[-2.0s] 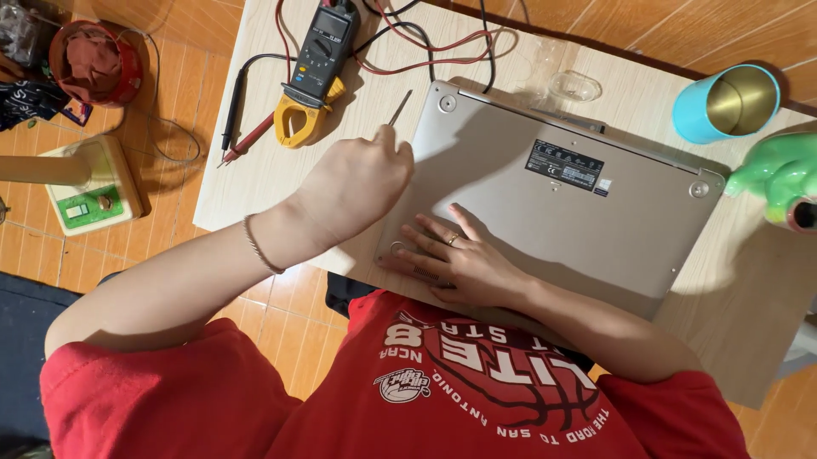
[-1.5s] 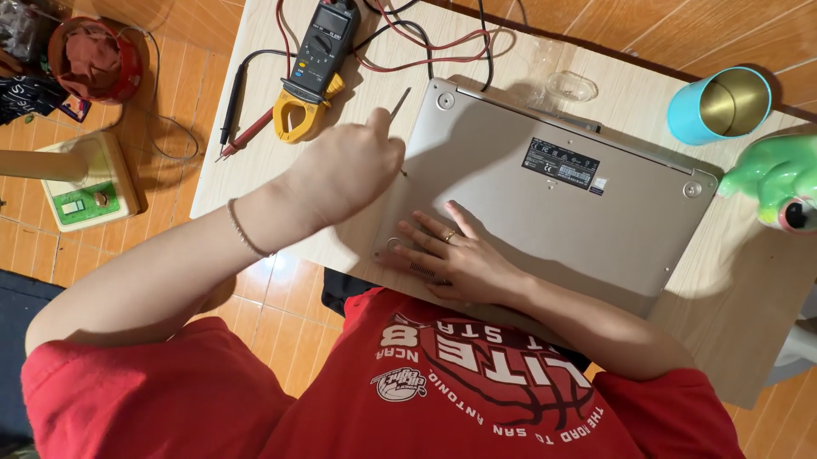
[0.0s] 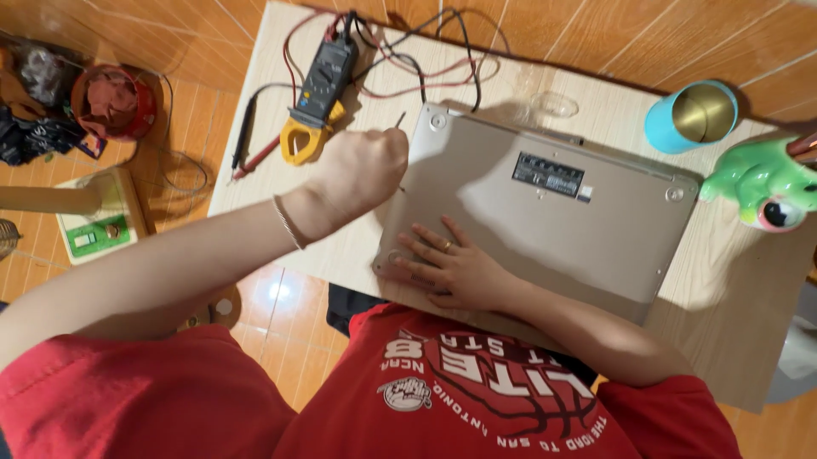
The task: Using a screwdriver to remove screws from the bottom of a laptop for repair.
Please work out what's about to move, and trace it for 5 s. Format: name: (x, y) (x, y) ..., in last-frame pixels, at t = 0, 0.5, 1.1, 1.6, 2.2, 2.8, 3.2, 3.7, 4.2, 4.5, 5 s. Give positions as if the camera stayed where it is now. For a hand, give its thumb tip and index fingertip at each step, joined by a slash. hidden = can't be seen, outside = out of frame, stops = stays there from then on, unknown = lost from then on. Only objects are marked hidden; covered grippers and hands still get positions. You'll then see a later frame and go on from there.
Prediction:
left hand: (392, 158)/(388, 158) (381, 186)/(381, 181) (378, 188)/(375, 189) (403, 181)/(380, 185) (390, 192)/(393, 184) (404, 191)/(383, 187) (404, 192)/(390, 174) (396, 193)/(416, 175) (394, 184)/(392, 180) (389, 189)/(402, 176) (370, 181)/(369, 174)
right hand: (430, 296)/(398, 258) (430, 296)/(398, 263) (430, 298)/(398, 261) (431, 299)/(397, 261) (430, 300)/(397, 259) (431, 302)/(397, 263) (430, 303)/(395, 261) (427, 300)/(394, 259) (430, 301)/(395, 259) (430, 302)/(395, 258) (434, 275)/(397, 259)

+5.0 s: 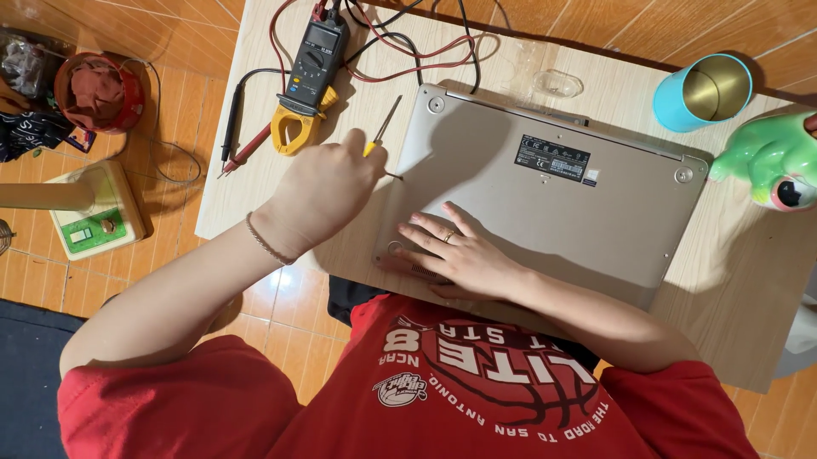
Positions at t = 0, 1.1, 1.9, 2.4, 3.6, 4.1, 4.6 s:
yellow-handled screwdriver: (388, 175) (463, 105) (494, 83) (488, 85) (332, 263) (346, 260) (346, 263)
small clear plastic screw tray: (559, 84) (559, 84) (560, 81) (554, 84) (535, 84) stops
left hand: (365, 171)/(364, 163) (456, 93)/(448, 97) (481, 73)/(468, 82) (472, 78)/(466, 78) (309, 281)/(321, 261) (320, 284)/(326, 266) (325, 295)/(331, 273)
right hand: (435, 265)/(397, 250) (446, 263)/(431, 246) (542, 99)/(551, 68) (540, 101)/(551, 71) (574, 209)/(578, 178) (551, 249)/(552, 227) (567, 331)/(566, 286)

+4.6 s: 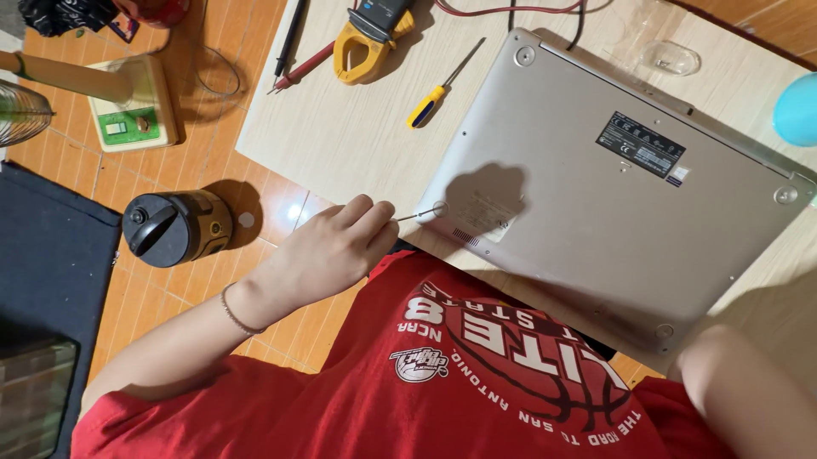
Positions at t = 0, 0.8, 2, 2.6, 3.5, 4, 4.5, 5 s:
yellow-handled screwdriver: (398, 219) (414, 214) hidden (419, 213) stops
left hand: (371, 248)/(381, 226) (405, 230)/(374, 227) (397, 240)/(399, 226) (382, 227)/(376, 226) (390, 239)/(410, 207) (389, 231)/(389, 219) (385, 223)/(379, 220) (395, 233)/(397, 211)
right hand: (626, 340)/(644, 294) (433, 241)/(418, 194) (428, 234)/(421, 201) (431, 237)/(417, 198) stops

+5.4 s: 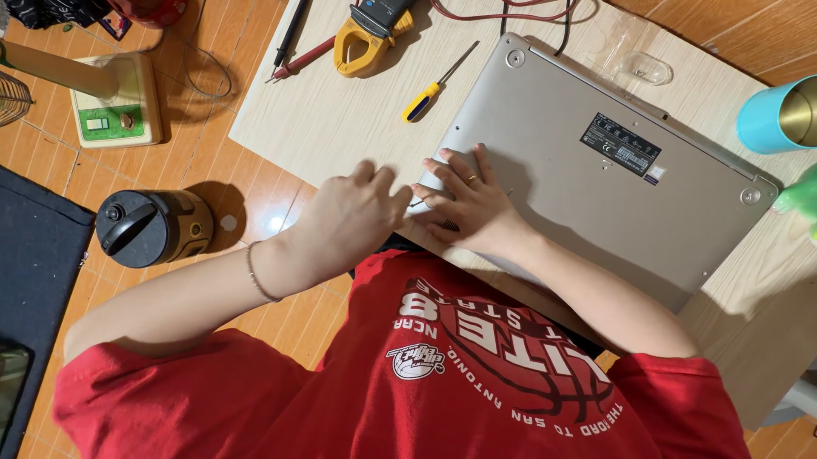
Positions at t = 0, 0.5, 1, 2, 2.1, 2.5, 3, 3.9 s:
yellow-handled screwdriver: (414, 204) (414, 205) (415, 205) (385, 188) (376, 173) (388, 116) (393, 140) (480, 135)
silver laptop: (596, 187) (596, 187) (596, 187) (596, 187) (596, 187) (596, 187) (596, 187) (590, 210)
left hand: (377, 206)/(373, 202) (390, 220)/(407, 204) (385, 214)/(391, 201) (384, 184)/(354, 182) (372, 170)/(348, 170) (354, 100)/(362, 104) (366, 123)/(376, 128) (479, 156)/(472, 146)
right hand: (432, 231)/(416, 187) (431, 227)/(415, 186) (431, 231)/(418, 188) (422, 212)/(426, 206) (423, 208)/(427, 204) (497, 160)/(504, 155) (660, 61)/(676, 57) (686, 302)/(719, 290)

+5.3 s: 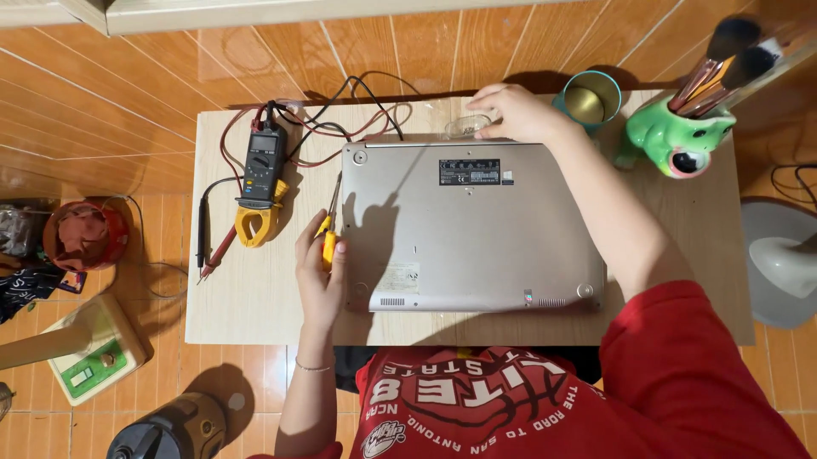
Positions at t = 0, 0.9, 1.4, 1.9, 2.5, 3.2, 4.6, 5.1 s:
yellow-handled screwdriver: (331, 235) (335, 239) (348, 240) (348, 239) (346, 241) (344, 233) hidden hidden
silver laptop: (471, 227) (464, 218) (468, 211) (467, 213) (468, 209) (469, 198) (461, 197) (461, 197)
small clear plastic screw tray: (468, 126) (473, 98) stops
left hand: (343, 242)/(341, 235) (344, 250)/(343, 238) (358, 250)/(358, 250) (357, 249)/(355, 244) (356, 252)/(353, 247) (351, 245)/(348, 241) (394, 309)/(399, 296) (411, 322)/(420, 288)
right hand: (476, 135)/(468, 103) (522, 162)/(531, 128) (569, 258)/(599, 218) (563, 111)/(569, 92) (575, 158)/(600, 129) (564, 237)/(582, 198) (428, 297)/(408, 275) (433, 284)/(420, 274)

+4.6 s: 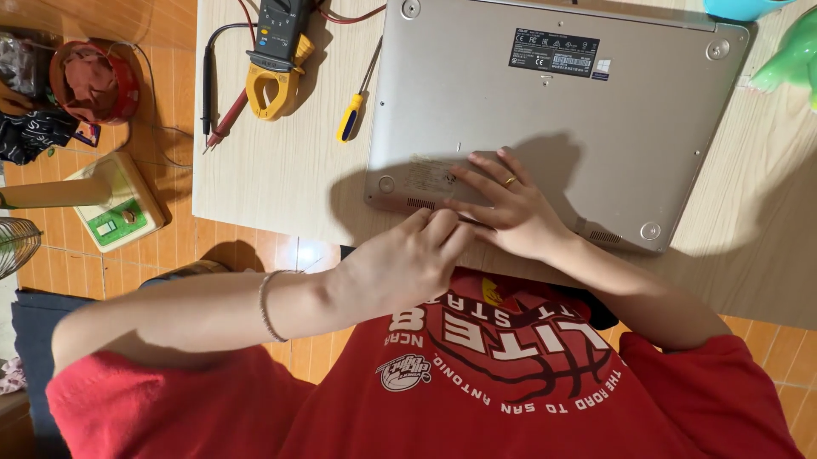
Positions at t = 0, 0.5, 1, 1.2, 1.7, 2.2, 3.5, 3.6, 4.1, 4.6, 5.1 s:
yellow-handled screwdriver: hidden hidden hidden hidden hidden hidden hidden (447, 211) (372, 198) (349, 172) (378, 212)
left hand: (425, 247)/(432, 232) (444, 265)/(461, 229) (432, 240)/(430, 229) (451, 264)/(461, 240) (432, 243)/(431, 222) (432, 225)/(444, 197) (415, 221)/(411, 215) (409, 217)/(405, 213) (357, 200)/(340, 200) (306, 161)/(329, 169) (365, 211)/(357, 192)
right hand: (461, 231)/(443, 203) (470, 216)/(456, 203) (471, 221)/(458, 208) (475, 211)/(456, 192) (469, 215)/(455, 192) (473, 211)/(461, 203) (453, 218)/(453, 202) (449, 215)/(453, 200) (449, 210)/(459, 202) (445, 225)/(457, 216) (454, 224)/(462, 215)

